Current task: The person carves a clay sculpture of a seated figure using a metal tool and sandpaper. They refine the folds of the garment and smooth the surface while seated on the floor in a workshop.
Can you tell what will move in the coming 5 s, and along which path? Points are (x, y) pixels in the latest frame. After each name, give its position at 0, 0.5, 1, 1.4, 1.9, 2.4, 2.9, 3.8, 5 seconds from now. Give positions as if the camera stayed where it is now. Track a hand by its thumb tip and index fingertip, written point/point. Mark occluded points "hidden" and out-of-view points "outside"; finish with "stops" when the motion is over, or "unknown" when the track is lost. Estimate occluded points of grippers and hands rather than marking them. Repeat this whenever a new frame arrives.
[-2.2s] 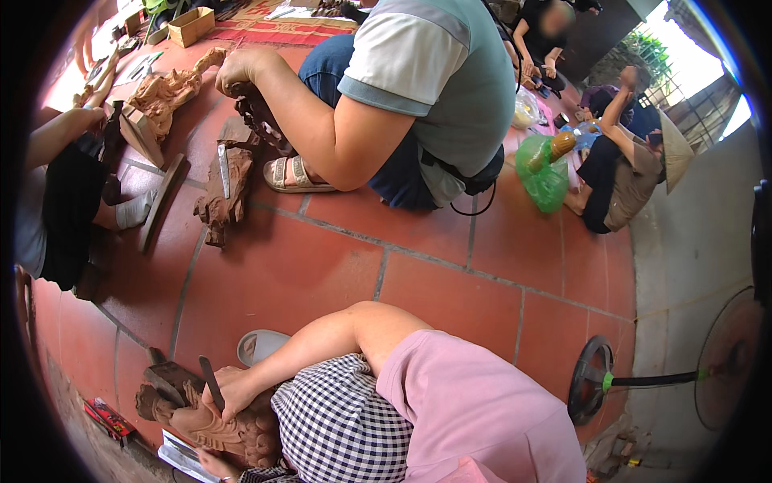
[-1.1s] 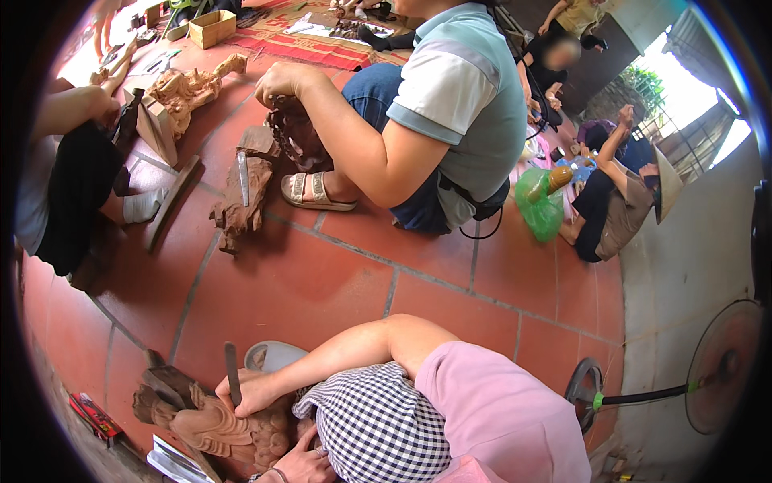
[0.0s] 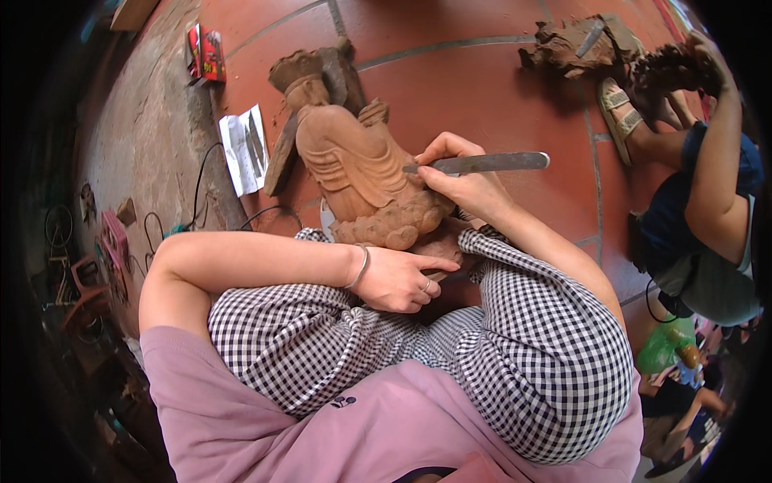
long flat metal carving blade: (480, 163) (465, 172) (479, 165) (478, 167) (464, 167) (485, 157) (479, 169) (473, 198) (476, 208)
right hand: (420, 170)/(424, 165) (410, 182)/(415, 172) (416, 177)/(420, 171) (415, 177)/(419, 168) (411, 183)/(418, 178) (426, 170)/(431, 169) (426, 186)/(429, 178) (414, 197)/(415, 190) (415, 199)/(417, 193)

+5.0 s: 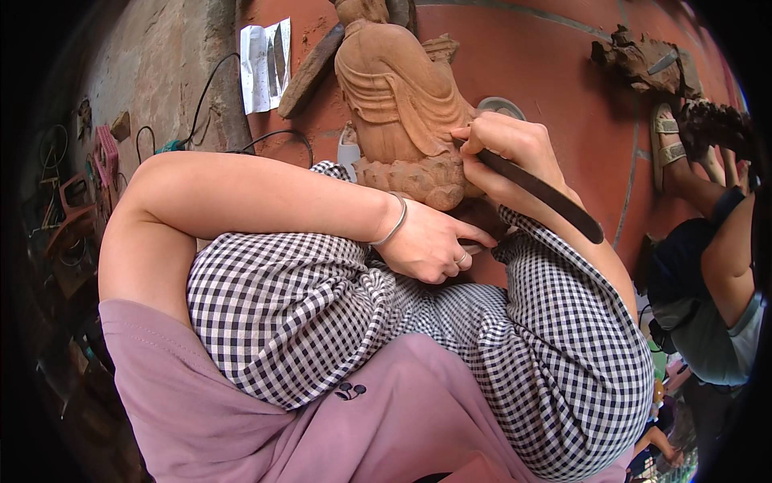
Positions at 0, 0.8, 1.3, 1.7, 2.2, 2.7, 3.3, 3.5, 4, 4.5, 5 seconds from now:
long flat metal carving blade: (534, 187) (542, 174) (540, 183) (540, 179) (533, 164) (559, 157) (540, 139) (557, 134) (547, 142) (551, 111) (538, 80)
right hand: (466, 157)/(471, 151) (474, 157)/(478, 146) (476, 161)/(475, 153) (473, 156)/(474, 149) (472, 149)/(471, 143) (493, 141)/(494, 135) (476, 142)/(480, 135) (493, 122)/(490, 120) (483, 147)/(489, 139) (487, 126)/(490, 122) (481, 126)/(488, 116)

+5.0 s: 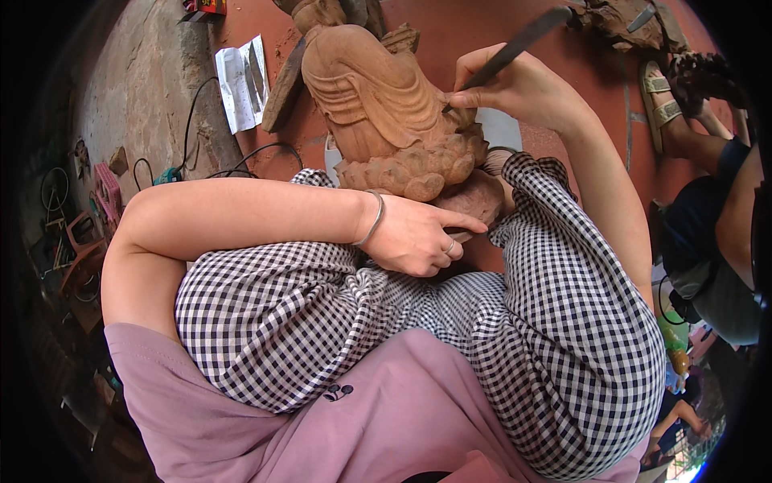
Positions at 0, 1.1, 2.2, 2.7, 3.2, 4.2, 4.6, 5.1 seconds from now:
long flat metal carving blade: (507, 53) (497, 51) (531, 96) (535, 87) (534, 94) (534, 89) (536, 87) (548, 99)
right hand: (455, 110)/(462, 99) (455, 112)/(456, 99) (474, 107)/(474, 106) (476, 102)/(474, 104) (469, 109)/(468, 108) (465, 112)/(469, 110) (468, 106)/(471, 107) (485, 90)/(487, 96)

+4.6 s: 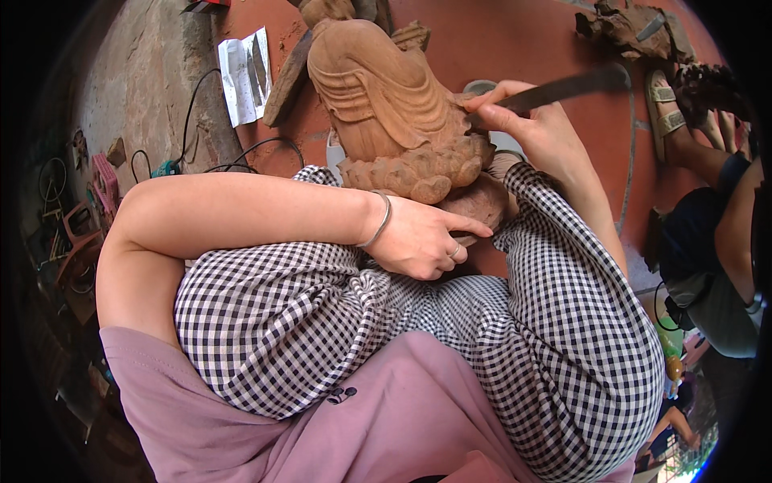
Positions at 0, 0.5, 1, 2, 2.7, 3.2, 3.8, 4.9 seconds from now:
long flat metal carving blade: (548, 93) (559, 106) (562, 105) (548, 124) (547, 121) (553, 112) (543, 129) (553, 151)
left hand: (418, 270)/(423, 263) (420, 270)/(426, 263) (421, 270)/(427, 262) (416, 268)/(423, 260) (415, 267)/(423, 260) (416, 272)/(441, 269) (387, 266)/(424, 259) (407, 263)/(427, 259)
right hand: (479, 109)/(480, 110) (496, 93)/(498, 99) (500, 92)/(502, 93) (505, 86)/(503, 92) (502, 90)/(495, 98) (504, 81)/(497, 92) (487, 99)/(472, 100) (490, 132)/(493, 127)

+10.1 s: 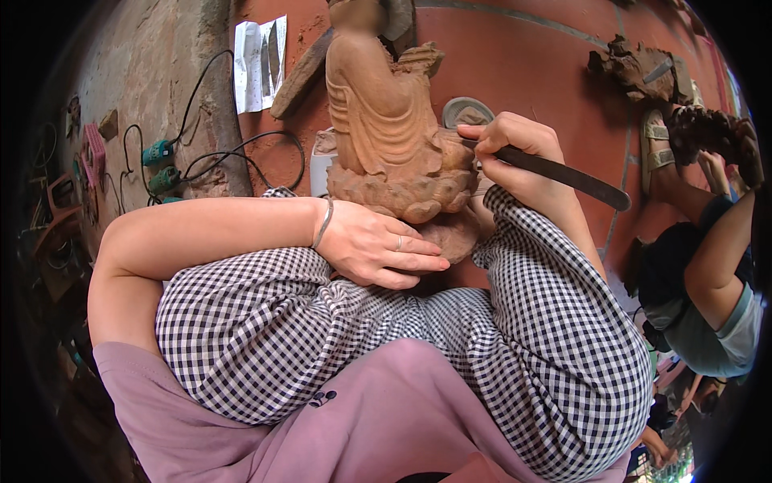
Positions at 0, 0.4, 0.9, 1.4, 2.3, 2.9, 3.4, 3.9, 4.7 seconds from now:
long flat metal carving blade: (549, 170) (551, 175) (540, 172) (550, 174) (555, 174) (543, 166) (539, 176) (531, 154) (532, 137)
right hand: (486, 157)/(490, 151) (486, 158)/(492, 155) (478, 154)/(484, 153) (485, 156)/(489, 156) (484, 156)/(483, 151) (475, 152)/(475, 148) (476, 163)/(475, 148) (462, 168)/(463, 156) (464, 152)/(456, 136)

